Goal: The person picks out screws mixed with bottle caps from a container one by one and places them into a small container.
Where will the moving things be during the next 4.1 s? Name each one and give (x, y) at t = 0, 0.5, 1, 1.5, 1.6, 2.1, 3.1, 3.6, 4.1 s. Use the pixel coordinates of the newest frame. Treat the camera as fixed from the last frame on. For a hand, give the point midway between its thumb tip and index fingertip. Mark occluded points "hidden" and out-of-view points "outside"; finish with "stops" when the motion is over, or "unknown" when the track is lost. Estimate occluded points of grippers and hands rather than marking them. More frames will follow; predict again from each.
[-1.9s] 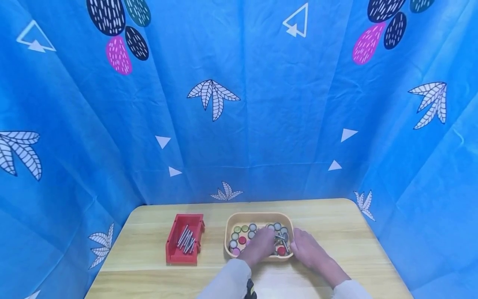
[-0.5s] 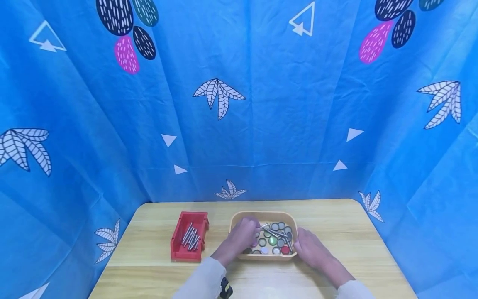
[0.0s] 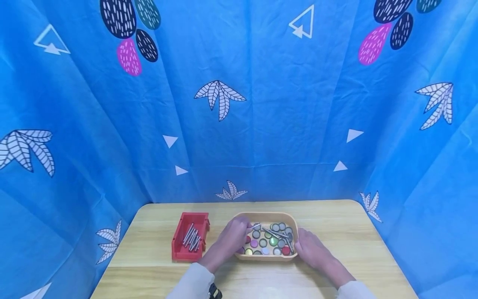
long silver screw: (253, 227) (237, 225) (219, 226) (202, 226) (201, 226) (195, 232) hidden hidden hidden
left hand: (247, 231) (231, 229) (214, 230) (196, 231) (193, 231) (186, 239) (189, 237) (200, 223) (236, 222)

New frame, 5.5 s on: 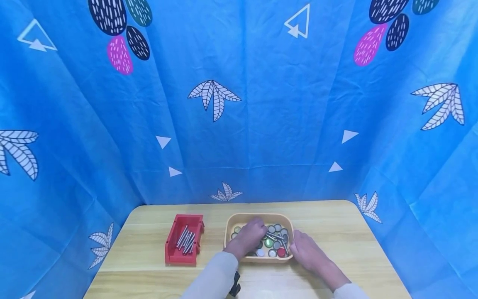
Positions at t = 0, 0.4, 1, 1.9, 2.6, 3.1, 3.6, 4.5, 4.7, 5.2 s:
long silver screw: (270, 236) (272, 236) (269, 235) (252, 230) (233, 228) (219, 229) (206, 230) (185, 232) (184, 231) hidden
left hand: (261, 235) (261, 236) (258, 237) (245, 224) (225, 230) (210, 232) unknown

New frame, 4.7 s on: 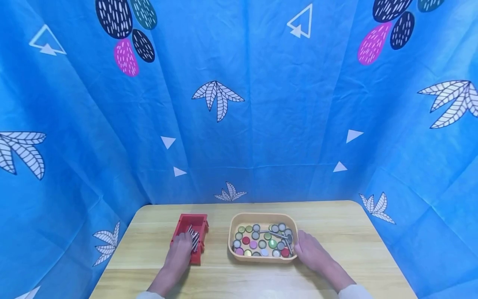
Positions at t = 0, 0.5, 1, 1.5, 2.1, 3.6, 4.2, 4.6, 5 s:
long silver screw: (270, 233) (270, 233) (270, 233) (270, 233) (270, 233) (272, 234) (271, 234) (266, 234) (257, 234)
left hand: (183, 241) (183, 244) (189, 236) (205, 229) (236, 223) (259, 236) (261, 233) (255, 237) (250, 237)

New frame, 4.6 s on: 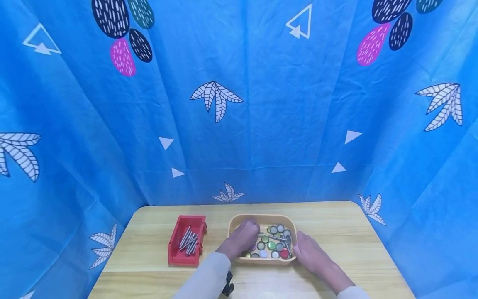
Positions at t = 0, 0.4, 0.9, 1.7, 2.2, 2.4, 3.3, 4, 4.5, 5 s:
long silver screw: (265, 234) (256, 235) (247, 235) (222, 234) (205, 234) (201, 236) (187, 233) hidden hidden hidden
left hand: (254, 237) (249, 237) (242, 237) (218, 236) (202, 239) (197, 240) (183, 246) (187, 240) (212, 226) (244, 226)

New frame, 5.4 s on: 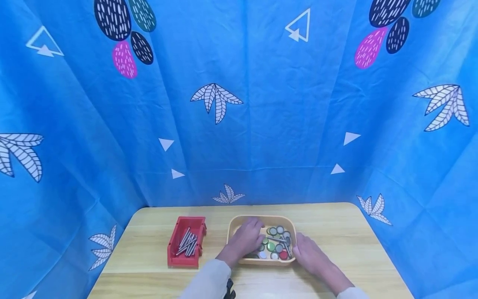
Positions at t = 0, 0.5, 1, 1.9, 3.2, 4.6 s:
long silver screw: (277, 240) (277, 240) (279, 241) (278, 240) (237, 231) hidden
left hand: (261, 231) (269, 236) (270, 242) (266, 240) (228, 232) unknown

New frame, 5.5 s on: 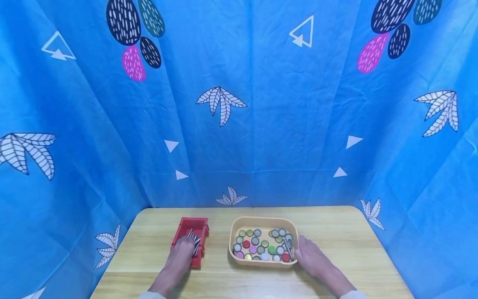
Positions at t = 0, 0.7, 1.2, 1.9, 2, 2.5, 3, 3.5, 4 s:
left hand: (186, 247) (187, 245) (196, 236) (236, 231) (244, 232) (268, 238) (278, 244) (285, 246) (284, 248)

